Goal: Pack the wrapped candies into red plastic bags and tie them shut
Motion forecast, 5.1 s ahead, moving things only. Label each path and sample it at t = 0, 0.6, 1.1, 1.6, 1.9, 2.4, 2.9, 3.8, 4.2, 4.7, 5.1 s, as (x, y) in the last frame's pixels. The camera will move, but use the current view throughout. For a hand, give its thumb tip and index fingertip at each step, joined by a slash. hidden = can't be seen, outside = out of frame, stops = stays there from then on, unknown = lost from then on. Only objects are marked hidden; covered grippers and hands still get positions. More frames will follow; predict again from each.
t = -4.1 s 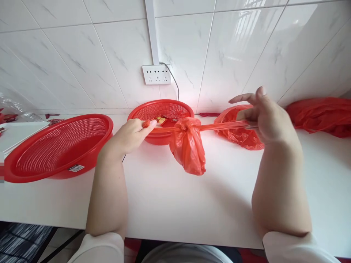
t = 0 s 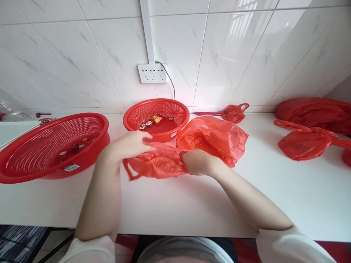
small red plastic bag: (159, 163) (172, 173) (173, 173) (168, 180) (171, 173) (170, 165) (173, 160) stops
red plastic colander basket: (156, 119) (156, 119) (156, 119) (156, 119) (156, 119) (156, 119) (152, 116) (158, 112) (160, 115) (162, 116) (163, 116)
gold and red snack packet: (157, 118) (157, 118) (157, 118) (157, 118) (157, 118) (157, 118) (157, 118) (168, 146) (177, 132) (186, 122) (186, 123)
right hand: (189, 168)/(188, 170) (202, 169)/(196, 170) (179, 168)/(177, 171) unknown

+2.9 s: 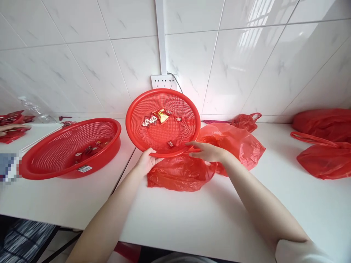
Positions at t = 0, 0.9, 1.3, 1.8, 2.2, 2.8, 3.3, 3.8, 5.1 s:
red plastic colander basket: (163, 123) (168, 119) (171, 122) (173, 123) (174, 123) (175, 123) (174, 122) (175, 122) (154, 115)
gold and red snack packet: (162, 116) (177, 153) (187, 139) (196, 130) (196, 131) (192, 131) (188, 137) (190, 137) (200, 166)
left hand: (157, 151)/(157, 150) (162, 155)/(167, 148) (163, 155)/(167, 149) (164, 156)/(168, 152) (164, 157)/(169, 151) (165, 157)/(169, 150) (165, 157)/(169, 153) (166, 158)/(170, 153) (156, 150)/(158, 145)
right hand: (191, 152)/(188, 143) (179, 164)/(172, 148) (191, 135)/(189, 137) (195, 132)/(193, 128) (193, 136)/(192, 132) (194, 130)/(191, 131) (190, 135)/(187, 132) (189, 135)/(185, 134) (196, 152)/(198, 150)

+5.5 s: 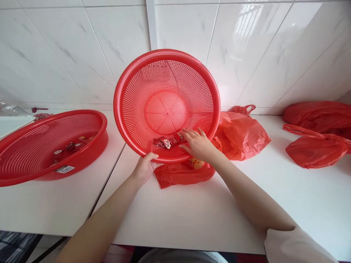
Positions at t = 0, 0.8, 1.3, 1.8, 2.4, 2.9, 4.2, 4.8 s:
red plastic colander basket: (167, 107) (153, 110) (173, 109) (170, 108) (154, 103) (183, 106) (179, 107) (149, 102)
red candy packet with white characters: (180, 136) (180, 136) (182, 141) (184, 136) (181, 165) stops
small dark red wrapped candy: (174, 140) (174, 140) (174, 140) (174, 140) (174, 140) (180, 149) (183, 144) (191, 152)
left hand: (159, 155)/(163, 148) (152, 150)/(156, 143) (159, 157)/(164, 152) (158, 155)/(161, 153) (153, 150)/(156, 146) (161, 158)/(164, 155) (161, 157)/(165, 153) (149, 148)/(152, 143)
right hand: (181, 144)/(180, 134) (187, 147)/(183, 149) (186, 145)/(180, 139) (186, 135)/(183, 132) (185, 146)/(180, 150) (184, 151)/(175, 146) (180, 147)/(178, 142) (189, 147)/(187, 147)

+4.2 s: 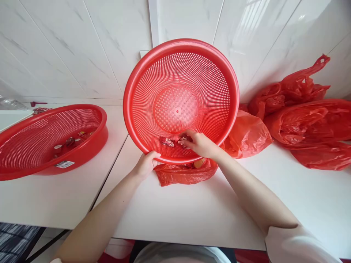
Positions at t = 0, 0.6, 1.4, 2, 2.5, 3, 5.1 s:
small red plastic bag: (185, 172) (185, 172) (185, 172) (185, 172) (185, 172) (185, 172) (189, 159)
red plastic colander basket: (181, 102) (149, 96) (186, 107) (147, 102) (159, 93) (206, 64) (35, 136)
red plastic colander basket: (52, 141) (52, 141) (52, 141) (52, 141) (52, 141) hidden (157, 110)
small dark red wrapped candy: (184, 140) (192, 148) (191, 155) (191, 160) stops
red and white wrapped candy: (168, 142) (168, 142) (178, 151) (184, 149) (172, 166) stops
left hand: (161, 154)/(166, 149) (150, 144)/(152, 139) (164, 156)/(171, 148) (148, 144)/(147, 143) (147, 141)/(153, 136) unknown
right hand: (181, 143)/(178, 138) (191, 144)/(188, 143) (179, 155)/(171, 150) (188, 146)/(179, 143) (194, 132)/(195, 123) (230, 110)/(236, 102) (155, 178)/(143, 170)

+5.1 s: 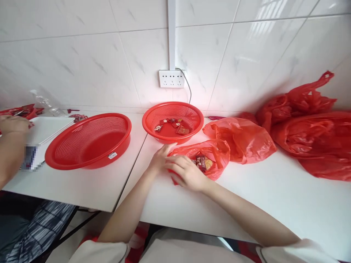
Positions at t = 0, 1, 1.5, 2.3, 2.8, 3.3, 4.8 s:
small red plastic bag: (200, 161) (198, 159) (201, 157) (202, 141) (203, 140) (198, 150) (198, 146)
left hand: (173, 155)/(176, 146) (174, 165)/(164, 179) (168, 141)/(168, 147) (150, 127)/(155, 124) (173, 114)/(175, 124) unknown
right hand: (173, 173)/(164, 167) (227, 138)/(221, 137) (227, 129)/(222, 125) (261, 112)/(257, 104) (237, 119)/(236, 106) (206, 152)/(196, 140) (213, 135)/(204, 134)

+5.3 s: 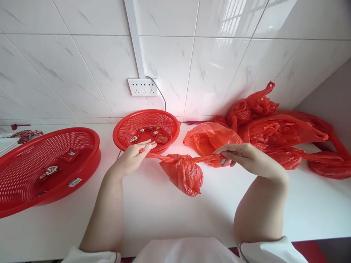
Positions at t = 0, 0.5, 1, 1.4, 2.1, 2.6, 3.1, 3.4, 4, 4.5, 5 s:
small red plastic bag: (184, 174) (186, 183) (269, 174) (284, 174) stops
large red plastic bag: (213, 142) (213, 142) (213, 142) (213, 142) (204, 140) (207, 141) (200, 140) (213, 118) (196, 134) stops
small red plastic bag: hidden hidden hidden hidden hidden hidden hidden (215, 163) (209, 126) (157, 152) (176, 183)
left hand: (151, 146)/(157, 143) (156, 151)/(158, 142) (159, 152)/(162, 146) (161, 155)/(166, 149) (164, 159)/(168, 157) (167, 163)/(171, 157) (177, 167)/(179, 155) (177, 163)/(180, 154) (178, 155)/(174, 137) (149, 135)/(157, 136) (179, 188)/(180, 192)
right hand: (225, 153)/(216, 155) (188, 179)/(181, 162) (279, 161)/(274, 163) (228, 147)/(221, 147) (199, 149)/(200, 143) (202, 144)/(206, 140) (217, 133)/(218, 131) (214, 144)/(223, 144) (228, 129)/(235, 147) (198, 141)/(197, 143) (174, 192)/(168, 176)

